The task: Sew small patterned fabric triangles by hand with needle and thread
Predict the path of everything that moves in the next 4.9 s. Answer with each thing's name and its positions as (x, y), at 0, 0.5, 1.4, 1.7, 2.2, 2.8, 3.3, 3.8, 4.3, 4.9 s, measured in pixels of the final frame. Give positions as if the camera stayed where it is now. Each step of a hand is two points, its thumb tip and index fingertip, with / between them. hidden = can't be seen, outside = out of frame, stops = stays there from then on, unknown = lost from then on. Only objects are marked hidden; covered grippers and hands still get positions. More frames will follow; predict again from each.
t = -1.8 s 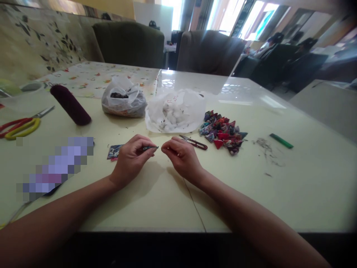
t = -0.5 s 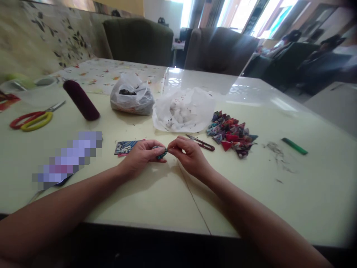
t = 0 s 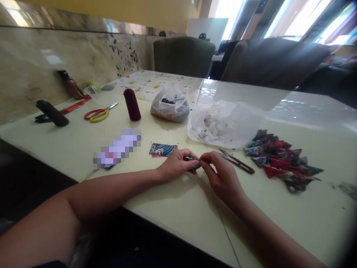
small teal patterned fabric triangle: (193, 162) (193, 162) (189, 151) (189, 151) (191, 151) (192, 152) (192, 152) (193, 152) (198, 161) (196, 161)
sewing needle with dark thread: (200, 162) (199, 163) (277, 137) (325, 143) (269, 153) (206, 164) (201, 176) (202, 172) (205, 160) (203, 162)
left hand: (206, 163)/(199, 163) (204, 167)/(198, 168) (198, 150)/(192, 150) (197, 149)/(192, 150) (199, 151)/(193, 151) (199, 152)/(194, 151) (198, 151)/(193, 150) (200, 153)/(194, 151) (204, 160)/(199, 159) (203, 161)/(198, 161)
right hand: (203, 161)/(202, 165) (205, 165)/(199, 172) (296, 129)/(300, 136) (347, 141)/(355, 141) unknown

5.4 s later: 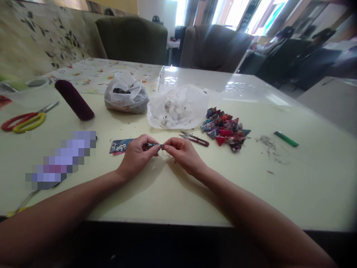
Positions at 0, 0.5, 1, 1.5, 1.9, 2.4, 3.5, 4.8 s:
right hand: (164, 147)/(164, 152) (167, 148)/(168, 153) (164, 145)/(167, 151) (169, 142)/(169, 148) (168, 143)/(166, 149) (168, 143)/(167, 149) (167, 143)/(169, 151) (164, 144)/(165, 147)

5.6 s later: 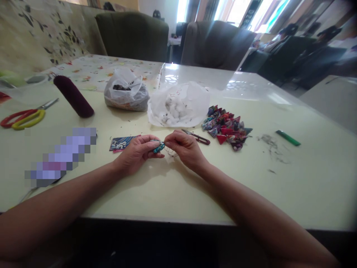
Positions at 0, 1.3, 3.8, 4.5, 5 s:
small teal patterned fabric triangle: (159, 147) (154, 149) (138, 128) (150, 133) (154, 136)
sewing needle with dark thread: (164, 143) (159, 147) (182, 140) (161, 142) (158, 146)
left hand: (161, 142)/(161, 144) (164, 149)/(162, 150) (141, 126)/(142, 128) (151, 131)/(152, 133) (154, 134)/(154, 135)
right hand: (165, 142)/(165, 146) (164, 147)/(159, 152) (184, 129)/(186, 126) (160, 140)/(170, 151) (156, 145)/(162, 157)

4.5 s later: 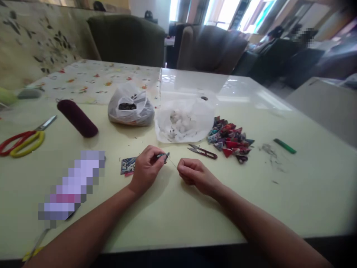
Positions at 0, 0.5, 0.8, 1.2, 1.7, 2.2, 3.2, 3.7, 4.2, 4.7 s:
small teal patterned fabric triangle: (164, 157) (168, 160) (166, 158) (165, 157) (171, 162) (175, 167) (175, 170) (172, 165) stops
sewing needle with dark thread: (177, 167) (176, 174) (174, 186) (173, 214) (184, 161) (184, 163) (181, 165) (180, 163) (172, 186) (172, 201)
left hand: (165, 155)/(165, 157) (169, 158)/(168, 159) (169, 155)/(166, 155) (167, 154)/(163, 154) (173, 160)/(170, 160) (177, 165)/(175, 166) (178, 167)/(175, 169) (175, 163)/(171, 164) stops
right hand: (177, 167)/(185, 175) (176, 175)/(180, 183) (174, 195)/(189, 197) (176, 228)/(193, 220) (186, 160)/(185, 164) (186, 164)/(186, 167) (184, 165)/(182, 163) (182, 165)/(180, 167) (171, 187)/(174, 192) (171, 210)/(187, 211)

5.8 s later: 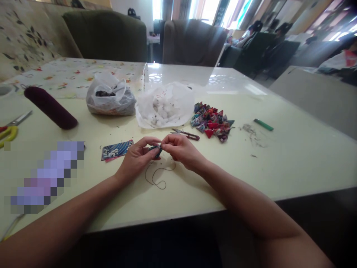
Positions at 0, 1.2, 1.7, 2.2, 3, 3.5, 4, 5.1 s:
left hand: (161, 149)/(160, 143) (161, 148)/(158, 149) (160, 148)/(158, 148) (160, 148)/(158, 150) (160, 148)/(158, 151) (160, 148)/(158, 150) (160, 147)/(158, 149) (154, 143)/(153, 137)

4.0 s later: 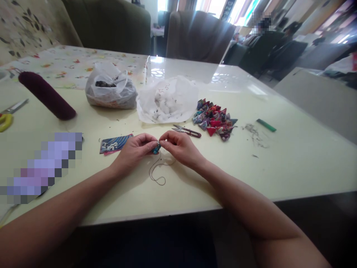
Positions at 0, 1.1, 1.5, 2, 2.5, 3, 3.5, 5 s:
small teal patterned fabric triangle: (157, 148) (158, 140) (157, 142) (159, 145) (158, 146) (157, 142) stops
sewing needle with dark thread: (160, 142) (164, 138) (163, 140) (161, 143) (160, 143) (166, 135) (162, 140) (162, 141)
left hand: (161, 142)/(158, 144) (155, 138)/(154, 131) (154, 139)/(152, 141) (158, 142)/(155, 140) stops
right hand: (160, 141)/(161, 145) (165, 136)/(166, 141) (163, 137)/(165, 142) (161, 141)/(163, 145) (159, 142)/(162, 146) (167, 133)/(168, 139) (165, 137)/(163, 143) (166, 138)/(163, 144)

